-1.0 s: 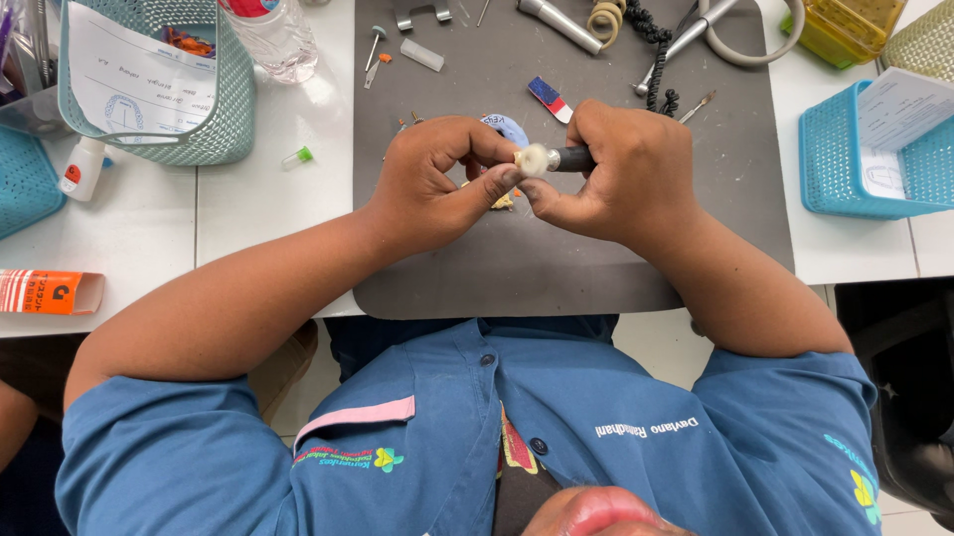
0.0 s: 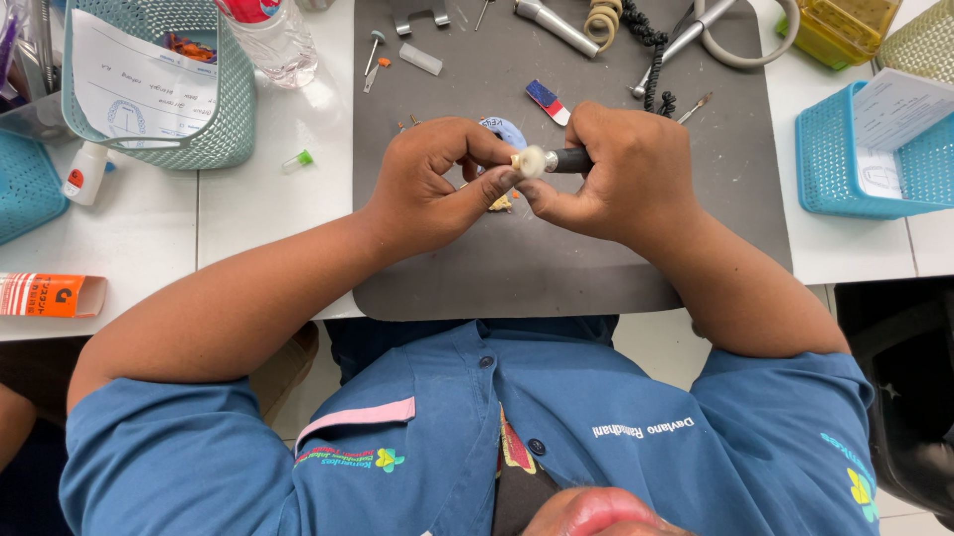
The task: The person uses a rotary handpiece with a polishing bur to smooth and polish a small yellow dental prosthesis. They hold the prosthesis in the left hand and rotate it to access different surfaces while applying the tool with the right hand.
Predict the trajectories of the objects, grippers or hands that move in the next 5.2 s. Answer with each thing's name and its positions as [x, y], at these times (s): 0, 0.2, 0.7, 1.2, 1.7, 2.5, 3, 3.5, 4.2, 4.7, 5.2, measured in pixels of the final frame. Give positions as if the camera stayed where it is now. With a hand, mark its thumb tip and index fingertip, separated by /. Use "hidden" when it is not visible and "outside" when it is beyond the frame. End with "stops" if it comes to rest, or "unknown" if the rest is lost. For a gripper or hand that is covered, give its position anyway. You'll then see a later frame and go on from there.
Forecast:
small yellow dental prosthesis: [516, 161] [517, 158] [509, 153] [515, 165] [516, 164] [513, 162] [510, 162] [503, 146] [505, 150] stops
left hand: [515, 175]/[514, 162] [514, 172]/[511, 162] [505, 168]/[504, 147] [514, 178]/[513, 171] [513, 178]/[506, 173] [513, 180]/[508, 170] [510, 175]/[505, 167] [496, 160]/[504, 146] [501, 161]/[511, 155] stops

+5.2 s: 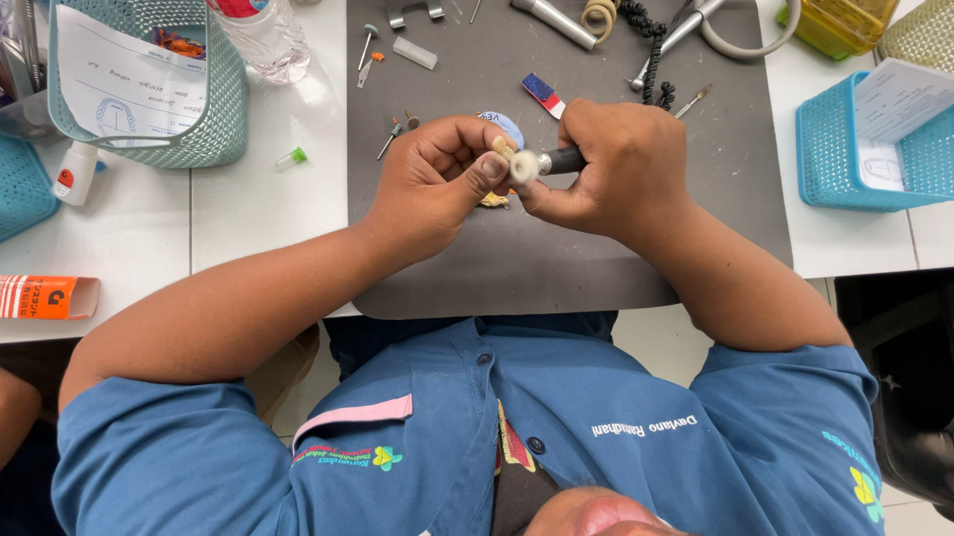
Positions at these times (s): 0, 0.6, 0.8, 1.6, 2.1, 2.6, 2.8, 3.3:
left hand: [497, 162]/[509, 152] [495, 158]/[508, 151] [497, 160]/[509, 154] [505, 167]/[513, 161] [506, 169]/[512, 165] [511, 174]/[516, 170] stops

